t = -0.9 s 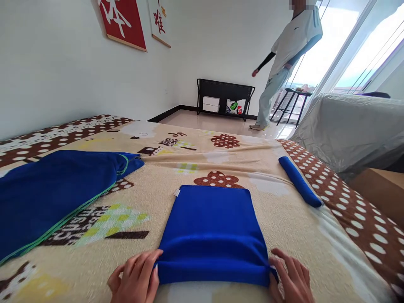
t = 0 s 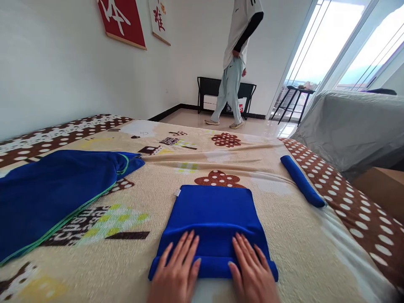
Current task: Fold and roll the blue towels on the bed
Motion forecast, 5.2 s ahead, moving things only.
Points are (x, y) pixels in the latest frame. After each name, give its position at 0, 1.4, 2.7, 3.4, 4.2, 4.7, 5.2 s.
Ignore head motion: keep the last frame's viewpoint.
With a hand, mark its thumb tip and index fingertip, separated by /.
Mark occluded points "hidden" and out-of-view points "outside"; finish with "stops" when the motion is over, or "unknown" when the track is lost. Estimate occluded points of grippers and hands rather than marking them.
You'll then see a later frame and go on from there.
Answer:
left hand: (197, 262)/(201, 239) (157, 278)/(173, 261) (179, 263)/(187, 244) (206, 265)/(214, 247) (204, 260)/(208, 239) (177, 259)/(182, 238) (206, 255)/(211, 238)
right hand: (230, 263)/(232, 240) (269, 277)/(257, 264) (244, 264)/(246, 242) (230, 261)/(226, 242) (222, 257)/(220, 238) (242, 255)/(244, 234) (223, 253)/(218, 235)

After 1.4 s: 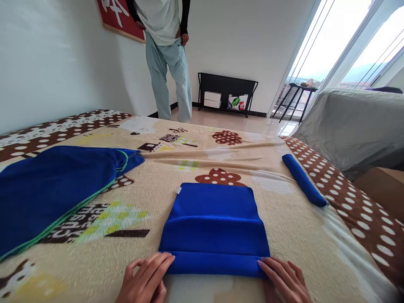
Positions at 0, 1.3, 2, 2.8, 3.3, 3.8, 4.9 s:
left hand: (158, 277)/(174, 260) (180, 263)/(189, 243) (208, 265)/(215, 246) (205, 259)/(210, 238) (178, 258)/(183, 237) (207, 255)/(212, 237) (210, 251)/(216, 232)
right hand: (271, 277)/(259, 264) (246, 264)/(248, 242) (231, 260)/(228, 242) (224, 256)/(221, 237) (243, 254)/(246, 234) (224, 253)/(220, 234) (222, 249)/(218, 232)

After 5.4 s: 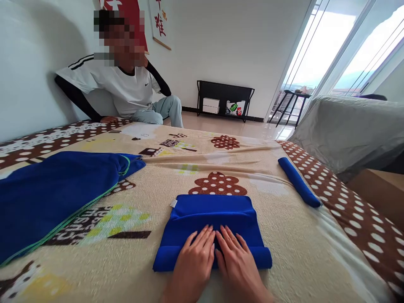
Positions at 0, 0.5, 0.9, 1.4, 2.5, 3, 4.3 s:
left hand: (210, 248)/(217, 232) (165, 228)/(168, 222) (183, 199)/(181, 197) (179, 190)/(177, 191) (177, 278)/(194, 257) (165, 263)/(182, 246) (191, 266)/(194, 243)
right hand: (221, 247)/(217, 231) (260, 225)/(257, 220) (244, 198)/(247, 199) (247, 193)/(249, 193) (251, 275)/(235, 257) (262, 264)/(250, 249) (247, 267)/(235, 246)

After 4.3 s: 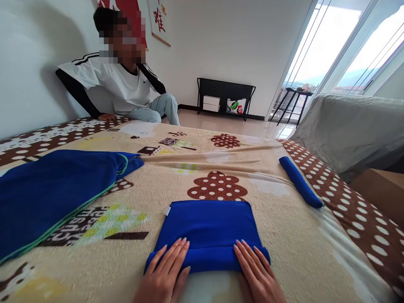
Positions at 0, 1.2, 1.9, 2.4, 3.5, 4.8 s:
blue towel with white tag: (210, 238) (210, 236) (211, 235) (211, 230) (209, 237) (205, 241)
left hand: (189, 268)/(193, 245) (184, 244)/(192, 226) (177, 234)/(184, 220) (163, 253)/(179, 239) (174, 237)/(174, 220) (190, 255)/(198, 233)
right hand: (247, 270)/(234, 249) (234, 243)/(229, 225) (247, 231)/(243, 215) (259, 253)/(247, 241) (247, 239)/(245, 222) (240, 253)/(227, 231)

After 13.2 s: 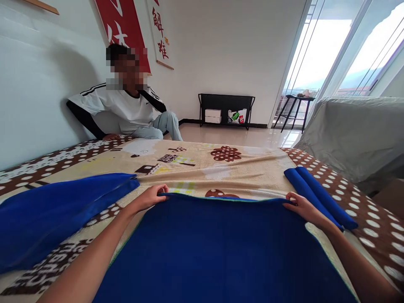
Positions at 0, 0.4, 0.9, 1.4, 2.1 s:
blue towel with green trim: (221, 254) (222, 246) (222, 257) (222, 258) (223, 262)
left hand: (171, 196)/(169, 195) (167, 191)/(164, 189) (219, 210)/(218, 199) (170, 203)/(167, 192) (174, 204)/(173, 194)
right hand: (283, 204)/(284, 203) (282, 197)/(286, 196) (235, 208)/(233, 198) (277, 211)/(279, 200) (280, 213)/(282, 203)

